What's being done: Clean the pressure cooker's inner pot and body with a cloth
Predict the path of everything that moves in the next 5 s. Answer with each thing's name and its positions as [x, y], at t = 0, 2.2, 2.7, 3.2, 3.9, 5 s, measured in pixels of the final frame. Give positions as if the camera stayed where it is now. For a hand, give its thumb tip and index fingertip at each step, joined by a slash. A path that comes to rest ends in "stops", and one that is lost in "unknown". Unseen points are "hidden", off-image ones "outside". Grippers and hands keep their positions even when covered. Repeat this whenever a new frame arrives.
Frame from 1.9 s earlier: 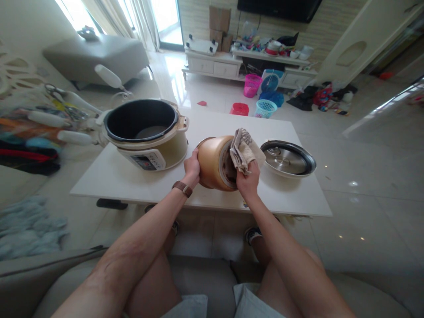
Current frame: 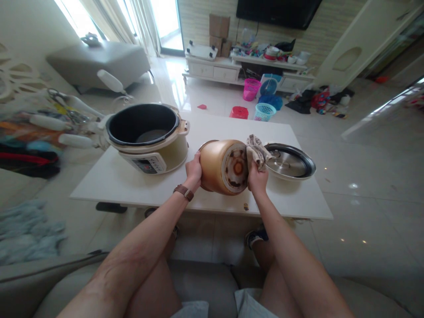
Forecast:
beige patterned cloth: [257, 155] hidden hidden [263, 160] [261, 161] [262, 164]
left hand: [200, 151]/[203, 159] [202, 145]/[192, 163] [214, 160]/[194, 173] [232, 183]/[213, 184] [233, 188]/[217, 188] [228, 194]/[218, 192]

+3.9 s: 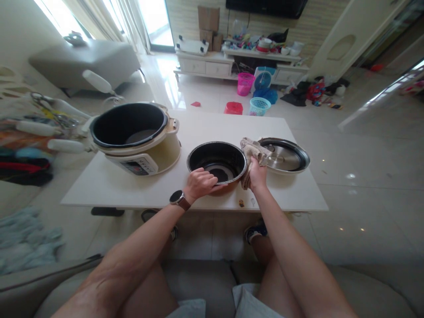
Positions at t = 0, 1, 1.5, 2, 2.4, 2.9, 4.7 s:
copper-colored inner pot: [217, 168] [216, 167] [215, 143] [220, 137] [225, 130] stops
beige patterned cloth: [254, 157] [255, 160] [256, 163] [261, 167] [256, 166] [259, 168] [234, 175]
pressure cooker body: [135, 139] [135, 139] [135, 139] [135, 139] [135, 139] [139, 144] [176, 179]
left hand: [226, 185]/[209, 187] [222, 192]/[212, 191] [208, 160]/[205, 156] unknown
right hand: [252, 155]/[251, 153] [253, 158]/[253, 155] [257, 159]/[258, 156] [264, 162]/[264, 160] [258, 161]/[258, 158] [264, 164]/[264, 162] [249, 152]/[243, 153]

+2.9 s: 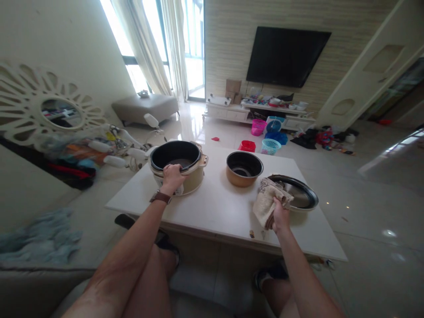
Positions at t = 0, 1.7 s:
beige patterned cloth: [270, 200] [250, 199]
pressure cooker body: [178, 168] [209, 196]
left hand: [189, 174]/[184, 170] [241, 187]/[245, 188]
right hand: [274, 197]/[274, 195] [262, 183]/[257, 184]

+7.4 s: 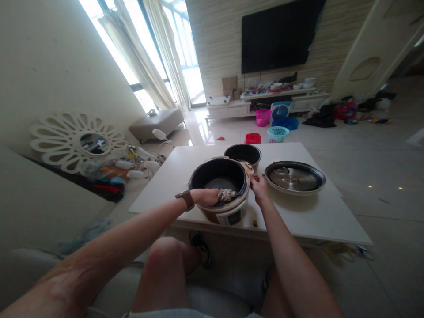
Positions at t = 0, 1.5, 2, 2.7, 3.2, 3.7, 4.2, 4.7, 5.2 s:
beige patterned cloth: [227, 195] hidden [225, 180] [231, 175] [229, 190] [228, 177] [240, 179] [230, 178] hidden
right hand: [249, 172]/[250, 178] [246, 193]/[256, 174] [246, 190]/[255, 173] [247, 193]/[255, 175] [244, 196]/[250, 176] stops

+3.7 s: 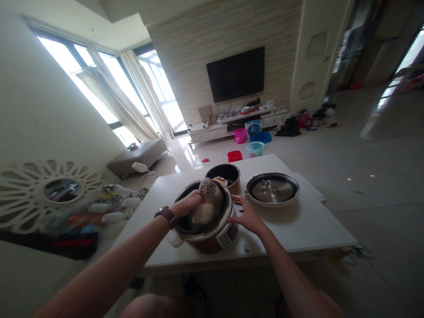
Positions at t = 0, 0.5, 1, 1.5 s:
beige patterned cloth: [208, 203] [219, 203] [209, 204] hidden
left hand: [205, 204]/[213, 200] [210, 218]/[221, 216] [208, 211]/[217, 206] unknown

